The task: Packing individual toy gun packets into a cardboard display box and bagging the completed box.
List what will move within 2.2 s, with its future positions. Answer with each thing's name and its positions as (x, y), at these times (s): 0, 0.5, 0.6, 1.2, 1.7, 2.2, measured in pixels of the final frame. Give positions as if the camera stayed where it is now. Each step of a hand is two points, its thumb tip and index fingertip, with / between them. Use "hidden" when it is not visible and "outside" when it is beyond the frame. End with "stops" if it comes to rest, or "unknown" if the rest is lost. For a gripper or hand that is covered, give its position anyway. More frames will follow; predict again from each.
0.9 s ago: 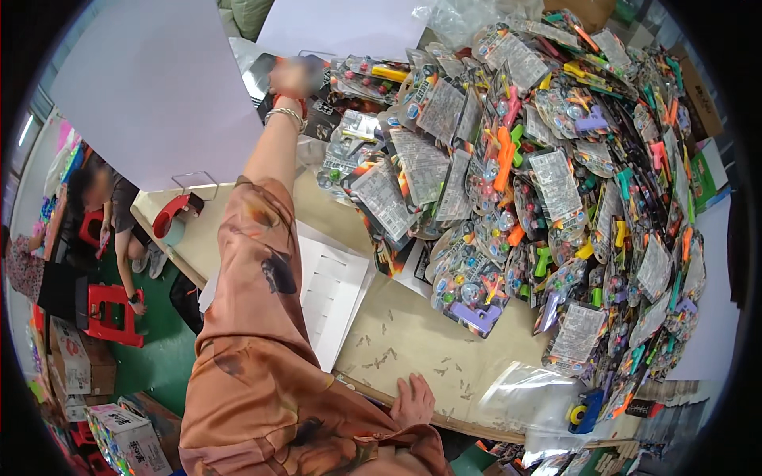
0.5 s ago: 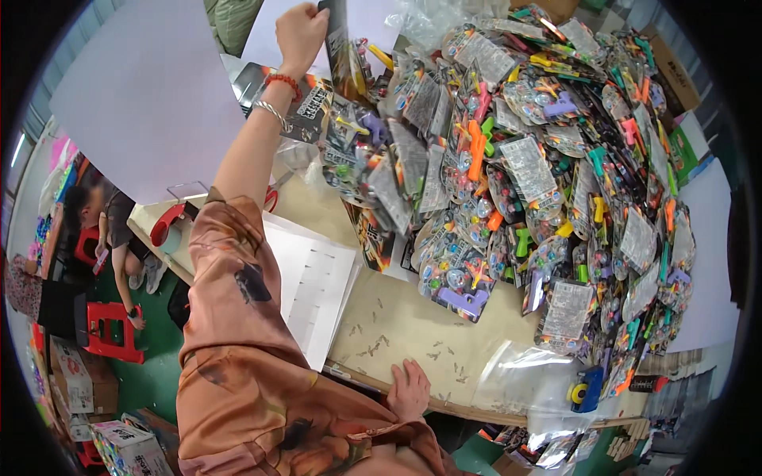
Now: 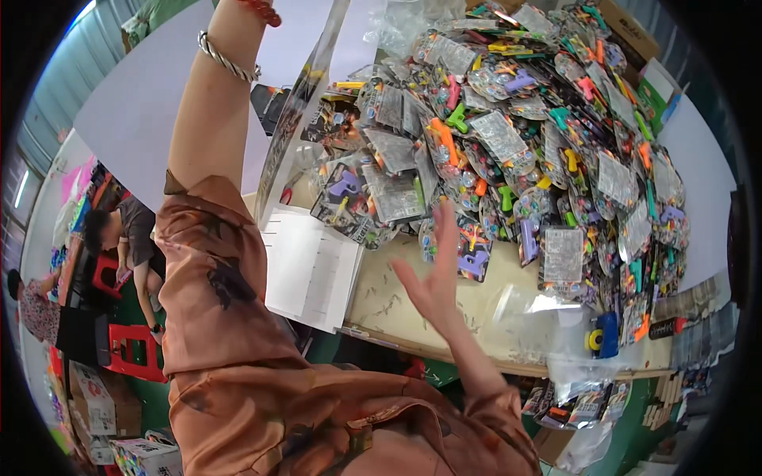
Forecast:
printed cardboard display box: (367, 107) (461, 197) (479, 241) (508, 249) (620, 351) (585, 320)
right hand: (389, 261)/(441, 208) (490, 172)/(484, 149) (516, 207)/(508, 183) (546, 205)/(544, 177) (551, 280)/(533, 257) (494, 300)/(479, 287)

